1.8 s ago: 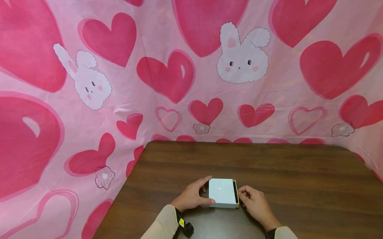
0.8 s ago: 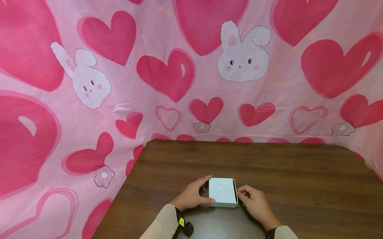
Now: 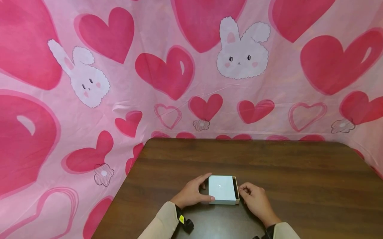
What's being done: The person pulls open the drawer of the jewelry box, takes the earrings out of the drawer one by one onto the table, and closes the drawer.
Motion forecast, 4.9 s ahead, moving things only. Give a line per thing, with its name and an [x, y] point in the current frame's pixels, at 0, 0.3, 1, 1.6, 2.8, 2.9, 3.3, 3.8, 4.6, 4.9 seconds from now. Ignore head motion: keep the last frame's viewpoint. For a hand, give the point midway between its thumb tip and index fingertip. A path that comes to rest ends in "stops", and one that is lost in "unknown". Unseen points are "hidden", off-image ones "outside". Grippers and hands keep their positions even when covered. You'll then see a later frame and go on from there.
right hand: [240, 193] [241, 191] [244, 191] [245, 191] [249, 192] [249, 192] [249, 192] [250, 193] stops

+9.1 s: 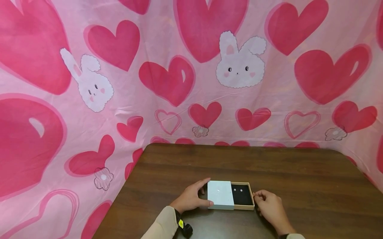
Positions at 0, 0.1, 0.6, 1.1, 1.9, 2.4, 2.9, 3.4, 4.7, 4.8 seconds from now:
right hand: [256, 199] [256, 198] [254, 194] [249, 193] [240, 192] [241, 193] stops

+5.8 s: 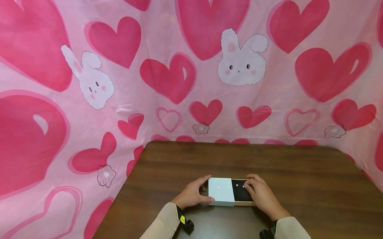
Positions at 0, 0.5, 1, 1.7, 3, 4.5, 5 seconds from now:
small silver stud earring: [244, 186] hidden hidden [247, 183] [255, 181] [274, 180] hidden
right hand: [246, 188] [244, 191] [246, 188] [248, 185] [257, 186] [277, 182] unknown

